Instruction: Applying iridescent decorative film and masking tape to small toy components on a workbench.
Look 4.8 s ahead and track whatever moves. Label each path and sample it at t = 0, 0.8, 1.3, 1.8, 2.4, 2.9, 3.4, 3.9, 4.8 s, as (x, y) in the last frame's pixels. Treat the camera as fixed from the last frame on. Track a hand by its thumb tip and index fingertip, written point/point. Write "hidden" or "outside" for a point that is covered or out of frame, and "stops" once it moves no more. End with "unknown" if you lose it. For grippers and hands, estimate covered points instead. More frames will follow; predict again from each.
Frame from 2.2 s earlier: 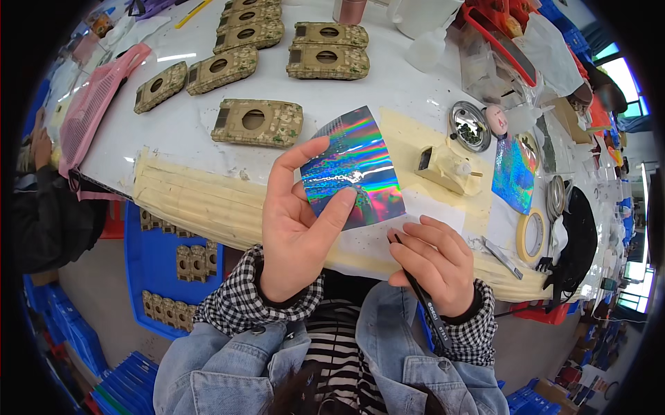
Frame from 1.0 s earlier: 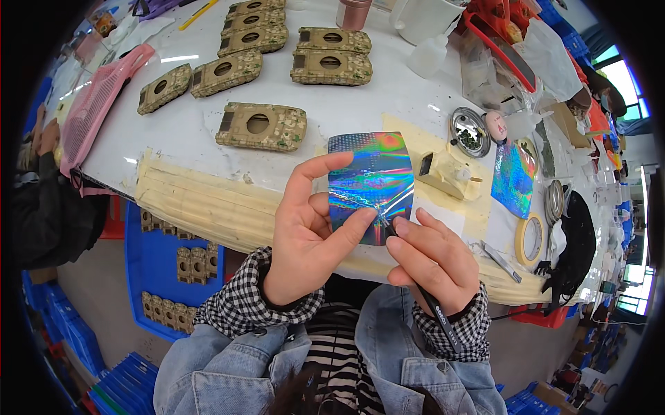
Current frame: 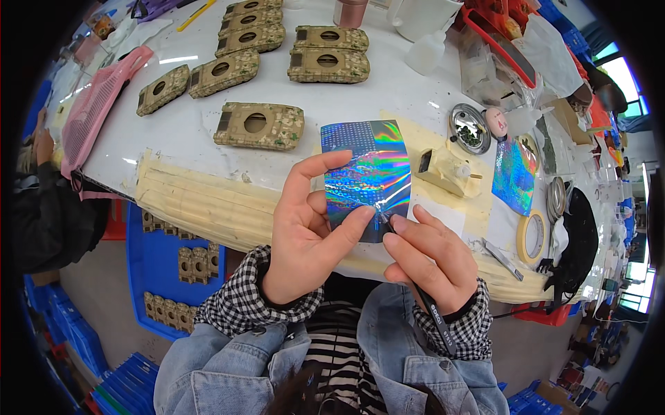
black tweezers: (422, 290) (417, 292) (426, 296) (403, 293) (403, 292) (449, 300) (414, 291) stops
right hand: (377, 272)/(387, 239) (375, 274)/(386, 241) (388, 285)/(397, 255) (377, 270)/(382, 248) (372, 275)/(380, 244) (409, 306)/(428, 257) (376, 275)/(382, 238) stops

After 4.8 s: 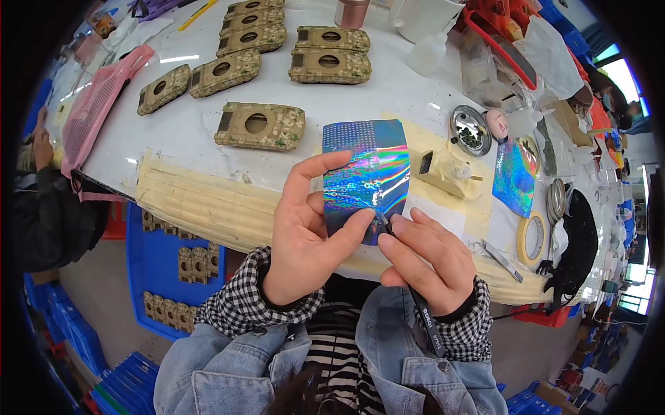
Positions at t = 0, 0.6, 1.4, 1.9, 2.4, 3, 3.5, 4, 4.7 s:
iridescent blue sticker sheet: (366, 181) (365, 180) (362, 184) (365, 182) (358, 181) (363, 182) (364, 182) (358, 177) (348, 168)
black tweezers: (415, 293) (421, 291) (420, 292) (420, 292) (423, 288) (415, 296) (420, 295) (430, 296) (400, 279)
left hand: (367, 217)/(343, 154) (368, 217)/(342, 154) (369, 219)/(345, 155) (369, 219)/(345, 155) (370, 218)/(343, 154) (369, 219)/(345, 155) (369, 220)/(345, 156) (359, 205)/(330, 150) (344, 193)/(315, 145)
right hand: (376, 276)/(384, 237) (378, 280)/(387, 239) (378, 277)/(385, 238) (377, 281)/(385, 239) (377, 277)/(384, 235) (376, 282)/(382, 244) (377, 280)/(384, 242) (388, 285)/(396, 248) (377, 264)/(384, 236)

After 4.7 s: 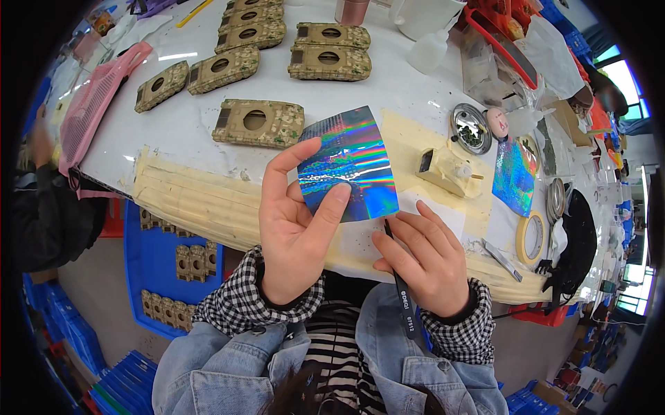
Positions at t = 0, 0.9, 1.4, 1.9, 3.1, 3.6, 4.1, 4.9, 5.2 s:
iridescent blue sticker sheet: (348, 166) (369, 178) (370, 187) (366, 183) (361, 172) (359, 175) (359, 176) (360, 175) (363, 173)
black tweezers: (399, 278) (437, 291) (417, 290) (417, 291) (413, 293) (411, 294) (412, 294) (412, 294) (417, 295)
left hand: (343, 191)/(314, 142) (366, 208)/(342, 151) (367, 212)/(343, 155) (365, 213)/(340, 152) (365, 212)/(339, 154) (365, 211)/(338, 153) (365, 211)/(339, 154) (366, 213)/(340, 155) (363, 208)/(337, 151)
right hand: (376, 263)/(383, 235) (391, 279)/(410, 237) (376, 277)/(382, 241) stops

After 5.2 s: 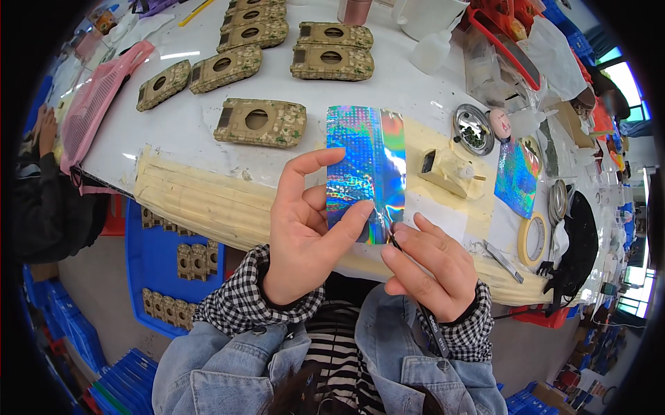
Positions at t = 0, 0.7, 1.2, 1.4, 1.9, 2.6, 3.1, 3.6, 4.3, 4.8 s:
iridescent blue sticker sheet: (366, 173) (357, 163) (357, 174) (361, 168) (361, 164) (349, 145) (363, 148) (377, 154) (375, 154) (370, 154)
black tweezers: (419, 297) (408, 295) (448, 298) (458, 272) (462, 270) (458, 278) (433, 287) (422, 277) (422, 280) (432, 278)
left hand: (365, 208)/(339, 151) (351, 195)/(323, 146) (347, 196)/(317, 139) (351, 195)/(297, 127) (357, 189)/(313, 126) (355, 177)/(361, 160) (363, 185)/(374, 167) (368, 204)/(371, 172) stops
right hand: (381, 283)/(386, 251) (396, 274)/(392, 260) (423, 277)/(426, 252) (431, 259)/(444, 232) (434, 244)/(448, 223) (428, 259)/(447, 228) (395, 267)/(414, 238) (382, 256)/(395, 227) stops

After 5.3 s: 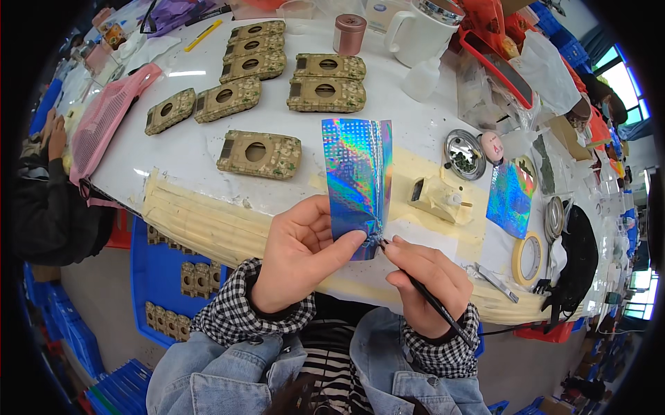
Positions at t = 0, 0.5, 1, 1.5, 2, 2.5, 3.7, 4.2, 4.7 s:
black tweezers: (428, 295) (408, 305) (408, 305) (408, 304) (408, 303) (406, 306) (418, 304) (410, 305) (410, 306)
left hand: (359, 236)/(358, 206) (357, 233)/(356, 202) (357, 235)/(356, 200) (356, 234)/(355, 198) (359, 234)/(355, 199) (355, 235)/(352, 195) stops

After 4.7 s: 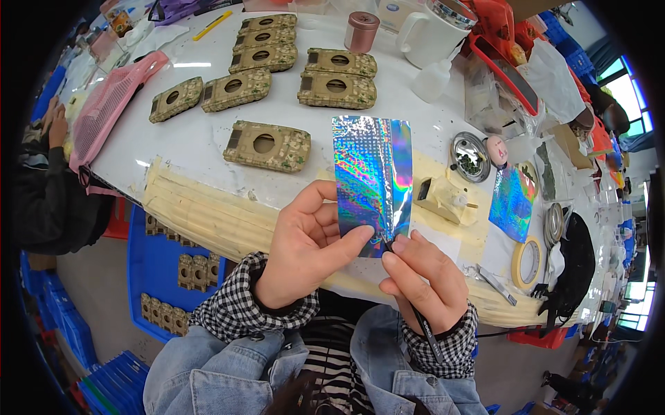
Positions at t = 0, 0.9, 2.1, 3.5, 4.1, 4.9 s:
iridescent blue sticker sheet: (373, 185) (374, 185) (375, 189) (356, 167) (357, 169) (375, 181)
black tweezers: (415, 304) (421, 303) (429, 304) (409, 305) (434, 311) (423, 298)
left hand: (365, 234)/(357, 193) (367, 233)/(356, 194) (368, 236)/(356, 194) (348, 214)/(333, 171) (350, 213)/(333, 174) (363, 229)/(344, 182)
right hand: (376, 281)/(385, 256) (379, 284)/(389, 256) (388, 280)/(400, 255) (398, 293)/(397, 271) (419, 304)/(415, 280) (378, 279)/(388, 247)

